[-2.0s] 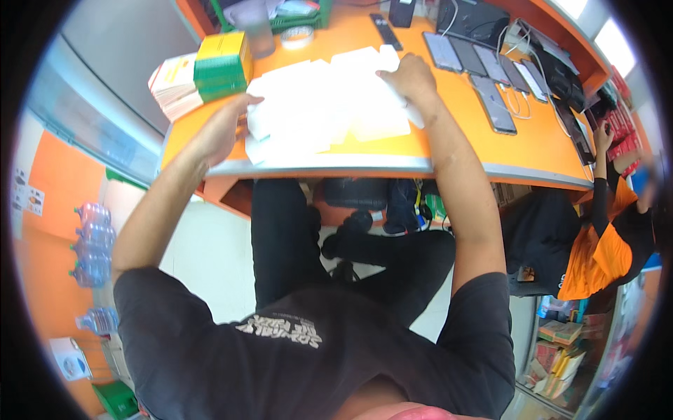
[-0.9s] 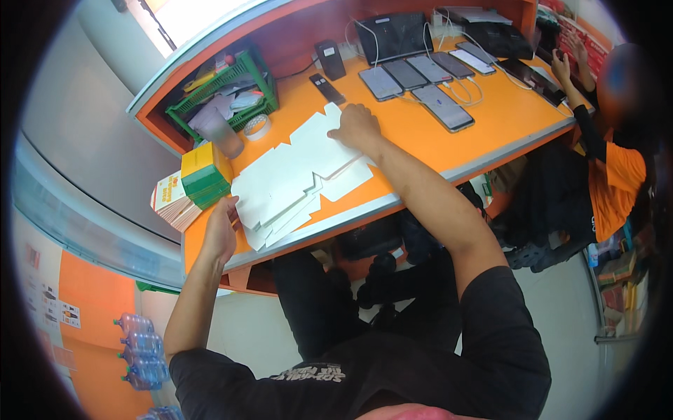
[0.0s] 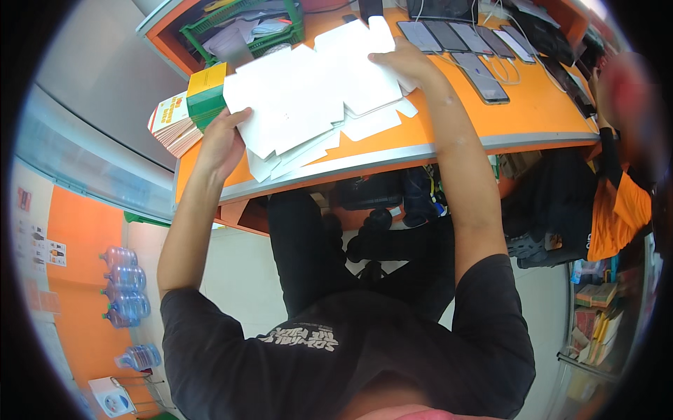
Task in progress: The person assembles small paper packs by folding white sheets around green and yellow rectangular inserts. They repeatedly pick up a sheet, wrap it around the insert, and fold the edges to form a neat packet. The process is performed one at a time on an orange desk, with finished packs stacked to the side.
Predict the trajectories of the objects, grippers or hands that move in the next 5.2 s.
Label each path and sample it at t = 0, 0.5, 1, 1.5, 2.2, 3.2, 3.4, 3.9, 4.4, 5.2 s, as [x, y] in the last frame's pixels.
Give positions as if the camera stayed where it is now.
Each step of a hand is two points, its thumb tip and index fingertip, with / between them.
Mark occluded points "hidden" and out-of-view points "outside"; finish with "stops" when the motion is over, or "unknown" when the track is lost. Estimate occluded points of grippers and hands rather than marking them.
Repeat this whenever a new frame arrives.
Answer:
stack of white die-cut carton blanks: [313, 86] [338, 73] [335, 77] [332, 71] [352, 101] [366, 92] [371, 86] [369, 86] [348, 111] [359, 95]
left hand: [248, 106]/[248, 95] [251, 112]/[240, 93] [261, 107]/[244, 88] [258, 92]/[243, 82] [328, 146]/[326, 125] [320, 118]/[316, 122] [317, 120]/[311, 121] [313, 118]/[312, 112] [301, 127]/[300, 93] [317, 110]/[322, 105]
right hand: [371, 58]/[384, 48] [414, 63]/[432, 37] [405, 71]/[409, 60] [406, 63]/[425, 46] [415, 81]/[420, 90] [328, 121]/[326, 113] [326, 121]/[325, 116] [327, 120]/[334, 107] [317, 106]/[318, 94] [360, 135]/[357, 118]

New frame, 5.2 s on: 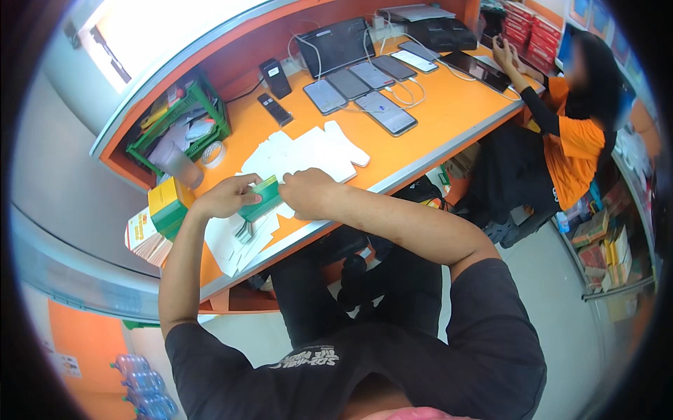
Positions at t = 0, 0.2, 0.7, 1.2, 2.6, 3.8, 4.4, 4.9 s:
left hand: [260, 198]/[263, 191] [258, 191]/[262, 186] [263, 206]/[264, 197] [266, 213]/[269, 204] [252, 215]/[251, 206] [315, 200]/[312, 194] [311, 191]/[306, 187] [308, 190]/[303, 187]
right hand: [300, 208]/[294, 194] [301, 198]/[297, 193] [295, 195]/[291, 183] [297, 196]/[296, 185] [333, 196]/[331, 195] [494, 152]/[502, 134] [325, 186]/[328, 180] [350, 113]/[329, 114]

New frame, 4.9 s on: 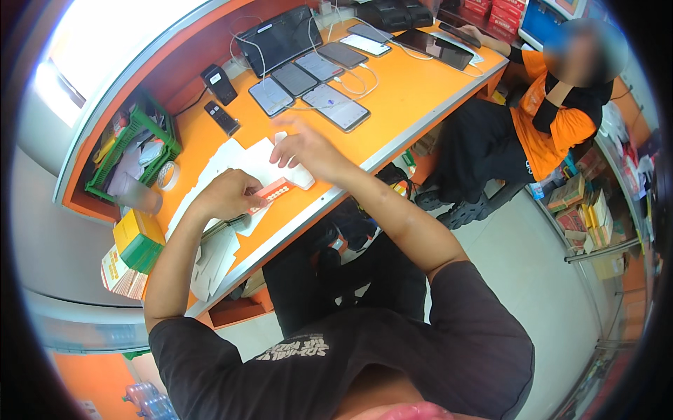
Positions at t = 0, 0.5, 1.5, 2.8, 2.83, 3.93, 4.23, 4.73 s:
stack of white die-cut carton blanks: [244, 181] [239, 181] [234, 190] [231, 185] [230, 187] [234, 186] [237, 189] [233, 199]
left hand: [262, 204]/[257, 200] [265, 204]/[257, 201] [264, 198]/[258, 190] [263, 197]/[273, 184] [263, 199]/[272, 185] [268, 208]/[273, 196] [239, 226]/[253, 210] [271, 246]/[263, 235]
right hand: [290, 120]/[271, 121] [276, 191]/[276, 183] [276, 189]/[276, 170] [308, 181]/[307, 179] [307, 181]/[306, 179] [308, 192]/[304, 162] [297, 203]/[288, 195] [291, 221]/[279, 219]

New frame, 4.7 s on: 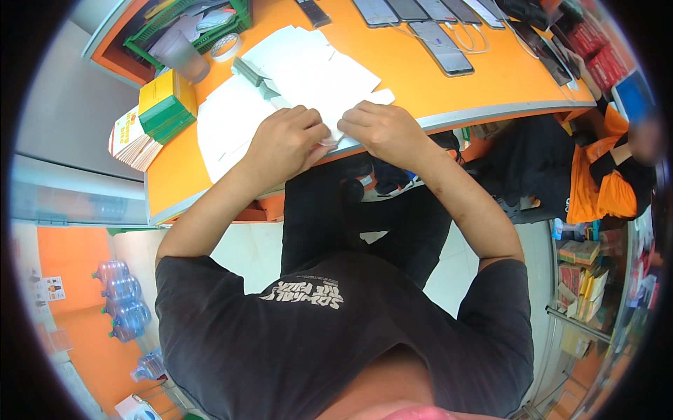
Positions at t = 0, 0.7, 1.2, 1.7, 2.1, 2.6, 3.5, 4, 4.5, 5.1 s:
stack of white die-cut carton blanks: [305, 84] [314, 76] [308, 67] [314, 72] [313, 69] [316, 71] [312, 70] [289, 73] [293, 72] [197, 89]
left hand: [326, 150]/[324, 135] [329, 135]/[323, 133] [329, 128]/[318, 125] [332, 130]/[319, 128] [329, 128]/[317, 125] [323, 129]/[316, 122] [329, 127]/[318, 122] [323, 111]/[312, 110] [234, 127]/[238, 115] [114, 141]/[155, 119]
right hand: [358, 133]/[347, 126] [348, 134]/[348, 128] [341, 131]/[346, 126] [402, 131]/[397, 141] [379, 118]/[379, 100] [376, 114]/[376, 100] [374, 104]/[388, 88] [367, 96]/[377, 69] [341, 85]/[337, 53] [235, 99]/[229, 84]

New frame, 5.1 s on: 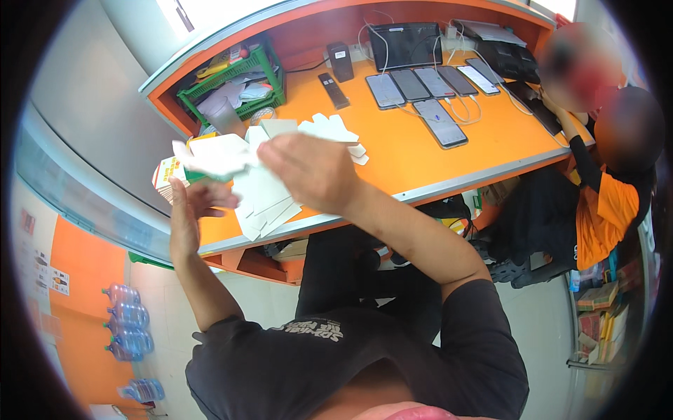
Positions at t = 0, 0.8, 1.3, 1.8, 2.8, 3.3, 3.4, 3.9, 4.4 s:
stack of white die-cut carton blanks: [247, 155] [330, 143] [342, 131] [344, 140] [345, 159] [352, 157] [356, 154] [358, 152] [348, 162]
left hand: [175, 175]/[206, 169] [262, 156]/[269, 144] [296, 135]/[280, 125] [290, 150]/[272, 134] [311, 206]/[314, 194] [308, 198]/[312, 190] [309, 195]/[310, 189] [308, 187]/[307, 183] [303, 186]/[301, 174]
right hand: [273, 167]/[270, 156] [402, 127]/[403, 113] [405, 128]/[415, 108] [402, 132]/[413, 118] [398, 152]/[406, 142] [317, 200]/[317, 183] [319, 196]/[319, 183] [313, 189]/[319, 179] [319, 194]/[326, 172]

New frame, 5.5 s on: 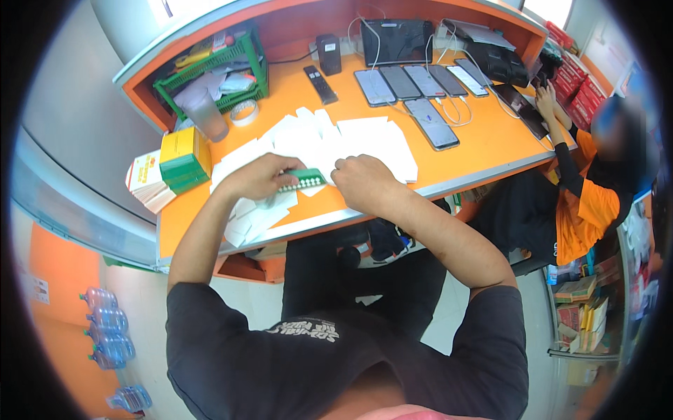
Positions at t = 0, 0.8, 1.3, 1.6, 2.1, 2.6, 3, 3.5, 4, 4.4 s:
left hand: [296, 182]/[304, 175] [296, 189]/[307, 181] [292, 181]/[303, 172] [304, 198]/[310, 184] [364, 191]/[357, 179] [362, 182]/[357, 175] [368, 176]/[373, 153] [365, 177]/[355, 144] [340, 154]/[323, 143] [256, 151]/[250, 160]
right hand: [348, 186]/[346, 183] [342, 181]/[345, 151] [381, 185]/[377, 181] [375, 186]/[377, 186] [377, 185]/[377, 180] [380, 178]/[379, 170] [378, 177]/[377, 150] [377, 179]/[389, 156] [377, 172]/[372, 157] [374, 166]/[369, 154]

